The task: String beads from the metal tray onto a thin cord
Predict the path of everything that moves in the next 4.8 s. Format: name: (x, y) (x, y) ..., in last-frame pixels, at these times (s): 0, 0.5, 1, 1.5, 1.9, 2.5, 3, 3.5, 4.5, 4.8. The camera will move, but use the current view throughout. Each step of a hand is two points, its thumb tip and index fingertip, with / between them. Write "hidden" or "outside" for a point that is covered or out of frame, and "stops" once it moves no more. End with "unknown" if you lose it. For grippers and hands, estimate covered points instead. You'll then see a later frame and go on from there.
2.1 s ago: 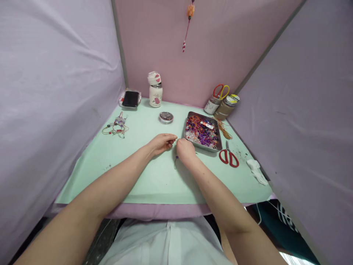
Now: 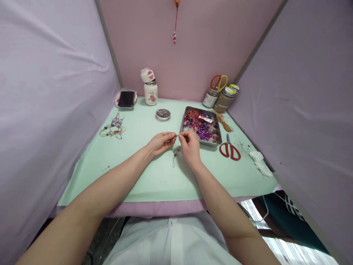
left hand: (175, 134)/(175, 135) (175, 135)/(175, 135) (176, 134)/(175, 135) (178, 133)/(177, 134) (178, 134)/(176, 134) (174, 134)/(176, 136) (172, 133)/(173, 135) (177, 134)/(178, 134) (181, 145)/(182, 142) (181, 146)/(181, 143)
right hand: (181, 135)/(180, 137) (180, 136)/(179, 137) (181, 136)/(180, 137) (181, 135)/(181, 138) (181, 135)/(181, 137) (183, 135)/(182, 137) (182, 139)/(176, 135) (181, 135)/(179, 136) (198, 127)/(198, 128) (203, 126)/(202, 127)

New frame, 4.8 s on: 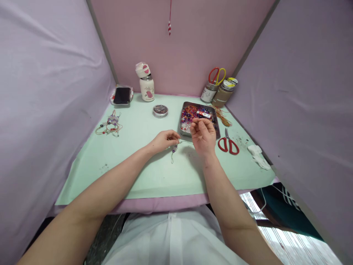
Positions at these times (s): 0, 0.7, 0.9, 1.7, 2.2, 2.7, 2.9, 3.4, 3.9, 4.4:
left hand: (179, 142)/(179, 139) (182, 133)/(181, 143) (182, 139)/(178, 142) (177, 137)/(175, 135) (179, 139)/(177, 136) (181, 141)/(178, 133) (181, 141)/(178, 132) (176, 136)/(173, 128) stops
right hand: (200, 121)/(200, 122) (190, 131)/(188, 130) (183, 135)/(182, 135) (184, 134)/(182, 135) (183, 134)/(180, 135) (181, 133)/(179, 129) (180, 133)/(179, 129) (179, 135)/(179, 138) stops

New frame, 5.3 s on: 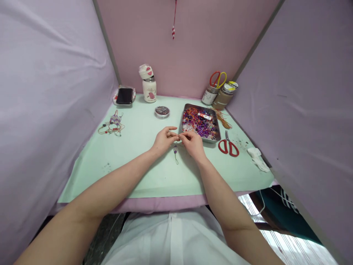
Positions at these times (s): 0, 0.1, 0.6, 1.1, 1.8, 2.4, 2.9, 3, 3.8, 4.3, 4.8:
left hand: (179, 138)/(176, 129) (179, 138)/(177, 129) (178, 135)/(175, 130) (179, 136)/(176, 129) (183, 138)/(182, 138) (179, 133)/(178, 135) (178, 131)/(176, 133) (178, 131)/(177, 133) (178, 134)/(176, 135) (183, 138)/(183, 137) (182, 135)/(181, 138)
right hand: (180, 135)/(178, 138) (181, 135)/(179, 138) (181, 138)/(181, 138) (182, 133)/(181, 133) (182, 132)/(181, 134) (180, 135)/(179, 136) (177, 137)/(176, 138) (177, 137)/(176, 138) (180, 136)/(181, 134) (185, 130)/(186, 133) (183, 131)/(184, 134)

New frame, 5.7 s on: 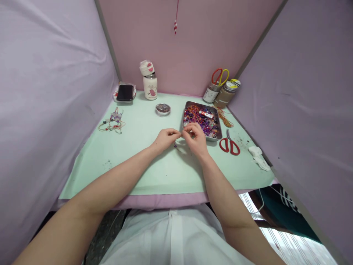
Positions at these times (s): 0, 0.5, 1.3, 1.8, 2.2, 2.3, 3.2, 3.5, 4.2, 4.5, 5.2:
left hand: (182, 135)/(181, 137) (183, 137)/(183, 139) (181, 134)/(179, 136) (182, 132)/(178, 137) (183, 134)/(180, 135) (183, 134)/(180, 135) (182, 138)/(181, 140) (182, 138)/(182, 140) (181, 131)/(180, 133) (180, 129)/(178, 131) (180, 129)/(177, 131)
right hand: (184, 132)/(184, 134) (186, 127)/(183, 131) (183, 132)/(185, 138) (184, 133)/(186, 137) (185, 131)/(186, 136) (186, 130)/(186, 134) (186, 132)/(186, 133) (186, 133)/(185, 133) (186, 129)/(182, 134) (178, 138)/(180, 142) (181, 135)/(184, 133)

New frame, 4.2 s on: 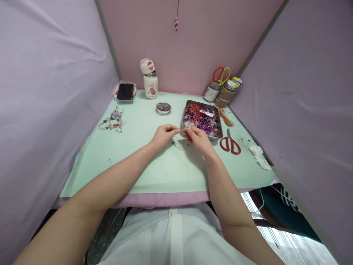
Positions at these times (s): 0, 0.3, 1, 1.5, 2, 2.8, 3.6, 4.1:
right hand: (186, 128)/(183, 133) (178, 137)/(180, 141) (182, 134)/(184, 132) (187, 129)/(186, 131) (185, 130)/(185, 129) (182, 132)/(183, 132) (183, 130)/(185, 128) (183, 129)/(183, 132)

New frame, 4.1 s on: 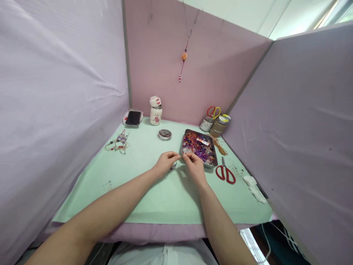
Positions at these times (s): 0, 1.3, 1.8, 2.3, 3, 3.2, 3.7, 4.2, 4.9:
left hand: (181, 156)/(180, 158) (183, 156)/(181, 158) (178, 150)/(176, 152) (181, 154)/(179, 154) stops
right hand: (183, 155)/(183, 159) (186, 154)/(186, 158) (179, 158)/(176, 163) (185, 155)/(184, 155) (183, 158)/(181, 161) (184, 158)/(182, 161) (184, 159)/(183, 162) (183, 161)/(183, 164) (184, 158)/(182, 161)

